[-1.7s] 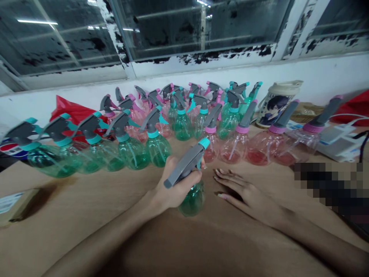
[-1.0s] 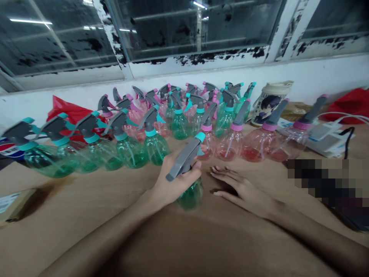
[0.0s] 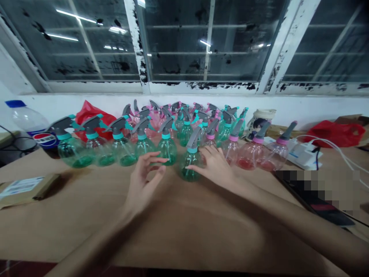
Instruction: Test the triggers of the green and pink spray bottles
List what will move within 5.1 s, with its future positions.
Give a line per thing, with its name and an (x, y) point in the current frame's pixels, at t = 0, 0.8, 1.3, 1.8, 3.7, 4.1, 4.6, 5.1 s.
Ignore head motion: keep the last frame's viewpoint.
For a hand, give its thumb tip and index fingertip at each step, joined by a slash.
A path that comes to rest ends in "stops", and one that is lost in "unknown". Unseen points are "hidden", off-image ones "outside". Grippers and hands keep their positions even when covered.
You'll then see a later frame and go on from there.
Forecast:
green spray bottle: (192, 158) (188, 144) stops
pink spray bottle: (210, 140) (210, 140) (210, 140) (209, 143) (197, 176) (198, 169) stops
left hand: (165, 167)/(160, 155) (172, 175)/(175, 172) (184, 176)/(187, 175) (190, 178)/(190, 177) (199, 165)/(206, 158) (205, 159)/(210, 157) (207, 160)/(214, 153) (207, 161)/(215, 151)
right hand: (189, 168)/(196, 152) (185, 151)/(193, 139) (212, 146)/(218, 141) (204, 149)/(215, 140) (214, 193)/(210, 174) (216, 185)/(212, 174) (219, 183)/(213, 174) (220, 183)/(214, 176)

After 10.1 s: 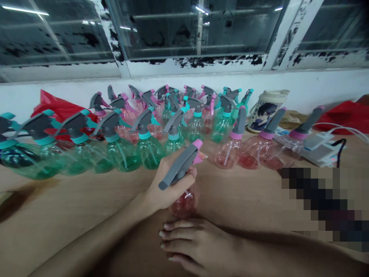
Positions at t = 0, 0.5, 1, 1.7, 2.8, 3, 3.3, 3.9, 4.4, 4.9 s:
right hand: (174, 262)/(161, 251) (173, 263)/(160, 250) (174, 265)/(160, 249) outside/(176, 253) (208, 197)/(198, 186) (208, 198)/(198, 185) (208, 198)/(199, 185) (208, 198)/(200, 185) (208, 199)/(199, 184) (206, 209)/(202, 180)

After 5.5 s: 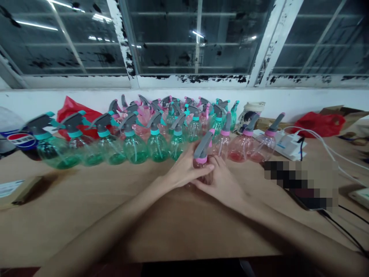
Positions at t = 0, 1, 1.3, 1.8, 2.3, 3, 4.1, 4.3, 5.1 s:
pink spray bottle: (201, 164) (200, 141) (200, 139) stops
pink spray bottle: (224, 139) (224, 139) (224, 139) (224, 139) (219, 140) (220, 154) (188, 170) stops
left hand: (212, 169)/(207, 142) (191, 177)/(196, 176) (196, 177)/(201, 176) (219, 188)/(222, 184) (203, 198)/(208, 196) (195, 183)/(201, 182) (193, 162)/(196, 153) (192, 161)/(194, 155) (193, 165)/(197, 154)
right hand: (195, 180)/(199, 164) (195, 149)/(205, 136) (196, 149)/(206, 132) (229, 141)/(231, 137) (217, 139)/(223, 136) (214, 157)/(224, 154) (181, 184)/(192, 172) (189, 193)/(195, 169) (206, 199)/(209, 178)

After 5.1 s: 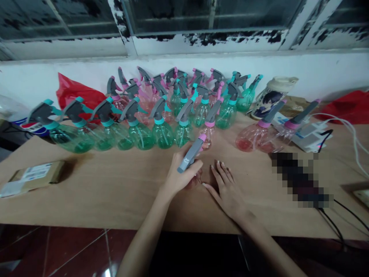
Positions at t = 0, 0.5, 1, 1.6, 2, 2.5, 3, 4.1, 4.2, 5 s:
pink spray bottle: (192, 165) (193, 163) (191, 158) (192, 158) (191, 156) (191, 154) stops
left hand: (197, 162)/(203, 150) (198, 157)/(204, 147) (197, 151)/(202, 149) (198, 151)/(200, 150) (196, 151)/(201, 151) (199, 149)/(198, 149) (197, 148)/(199, 149) (196, 146)/(195, 147) stops
right hand: (208, 186)/(212, 167) (206, 174)/(202, 162) (206, 170)/(201, 161) (205, 171)/(200, 161) (206, 171)/(201, 161) stops

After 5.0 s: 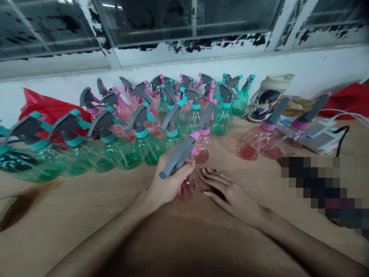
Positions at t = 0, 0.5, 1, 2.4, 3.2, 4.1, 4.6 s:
pink spray bottle: (184, 172) (182, 173) (183, 171) (182, 171) (197, 176) (236, 145) (230, 136)
left hand: (191, 161)/(192, 162) (189, 160)/(188, 162) (187, 161)/(193, 156) (188, 160)/(188, 162) (204, 160)/(203, 160) (195, 195)/(194, 182) (194, 192)/(197, 183)
right hand: (209, 195)/(201, 178) (209, 194)/(201, 178) (209, 194)/(201, 178) (210, 195)/(201, 178) (206, 208)/(207, 172) (231, 160)/(240, 141) (228, 148)/(237, 131)

